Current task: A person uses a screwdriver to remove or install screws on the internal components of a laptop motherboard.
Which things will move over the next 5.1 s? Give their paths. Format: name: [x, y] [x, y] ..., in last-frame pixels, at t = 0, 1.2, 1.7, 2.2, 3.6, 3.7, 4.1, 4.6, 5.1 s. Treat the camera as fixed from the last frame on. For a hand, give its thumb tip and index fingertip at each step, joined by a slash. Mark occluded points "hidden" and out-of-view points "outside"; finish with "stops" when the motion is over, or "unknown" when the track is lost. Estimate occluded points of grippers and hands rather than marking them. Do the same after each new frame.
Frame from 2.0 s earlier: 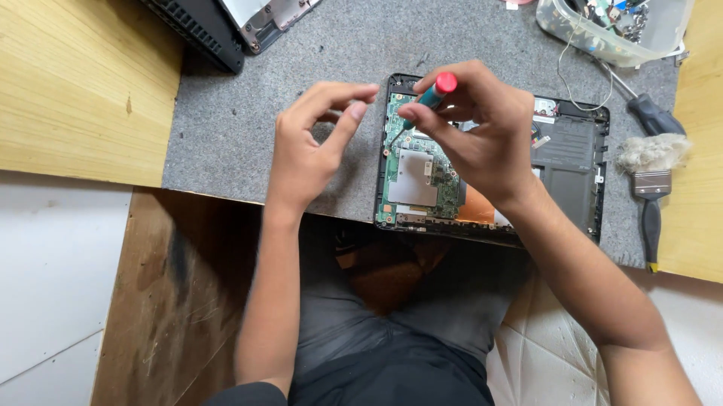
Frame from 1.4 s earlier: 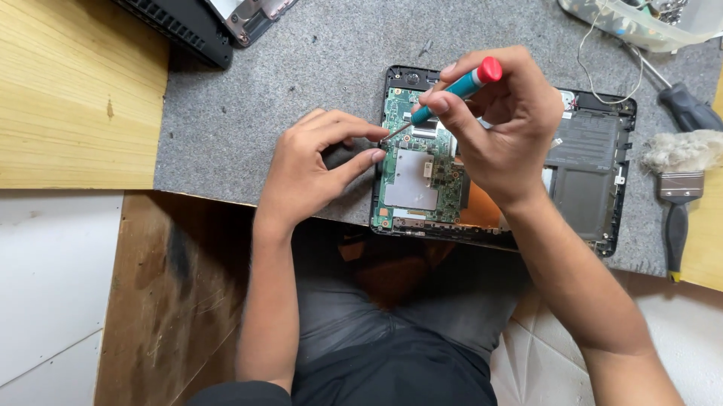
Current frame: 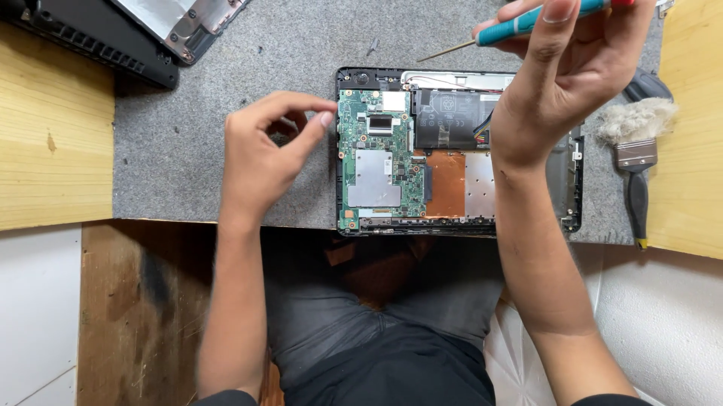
teal screwdriver with red cap: [525, 24] [462, 13] [471, 8] [478, 8] [478, 6] [478, 7] [499, 3] [469, 20] [452, 35]
tiny screw: [334, 111] [377, 10] [384, 3] [385, 5] [385, 10] [383, 11] [403, 24] [412, 85] [407, 86]
left hand: [333, 117]/[338, 113] outside [375, 4]/outside [374, 4]/outside [377, 13]/[379, 2] [375, 12]/[380, 3] outside [387, 59]/[394, 57] [387, 61]/[394, 59]
right hand: outside [488, 13]/[498, 5] [498, 9]/outside [506, 6]/outside outside outside outside outside/[480, 4] outside/[461, 17]

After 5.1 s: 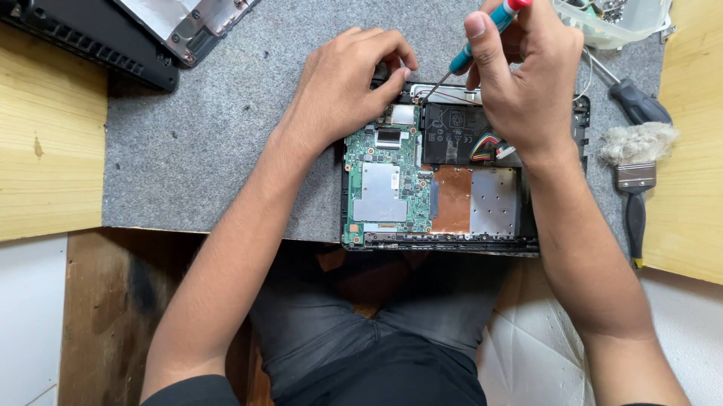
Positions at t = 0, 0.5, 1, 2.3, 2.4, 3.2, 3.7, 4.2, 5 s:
teal screwdriver with red cap: [472, 52] [466, 52] [455, 59] [490, 56] [488, 58] [485, 60] [478, 59] [491, 62] [479, 55]
left hand: [400, 72]/[407, 70] [402, 71]/[407, 69] [490, 44]/outside [494, 45]/[529, 19] [496, 47]/[528, 11] [495, 48]/[519, 21] [485, 48]/[511, 18] [506, 55]/[531, 27] [490, 48]/[507, 26]
right hand: [474, 14]/[481, 34] [455, 25]/[473, 44] [451, 47]/[475, 54] [462, 65]/[474, 48] [469, 61]/[490, 57] [439, 70]/[445, 36] [453, 71]/[468, 74] [458, 54]/[495, 61] [447, 67]/[465, 17]

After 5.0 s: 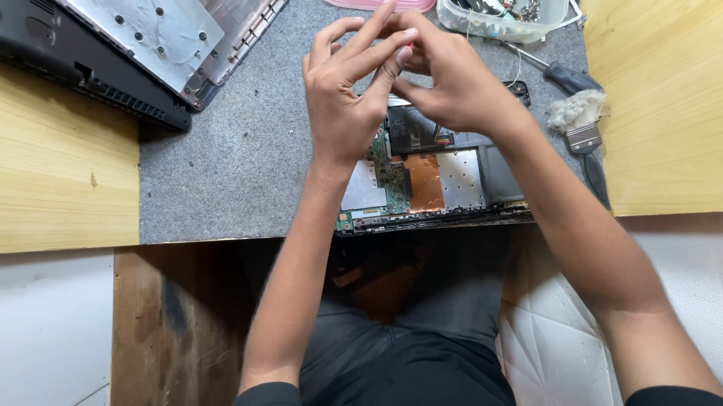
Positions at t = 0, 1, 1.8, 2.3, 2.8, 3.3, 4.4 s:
teal screwdriver with red cap: [403, 59] [403, 66] [417, 60] [408, 66] [400, 71] [441, 31] [429, 47]
left hand: [407, 51]/[414, 33] [408, 52]/[414, 34] [425, 49]/[437, 29] [440, 58]/[449, 42] [405, 69]/[413, 40] [226, 109]/[233, 100] [310, 159]/[316, 154]
right hand: [385, 72]/[387, 34] [391, 69]/[373, 36] [407, 64]/[406, 47] [404, 65]/[433, 69] [389, 83]/[401, 73] [431, 25]/[451, 17] [425, 34]/[439, 21]

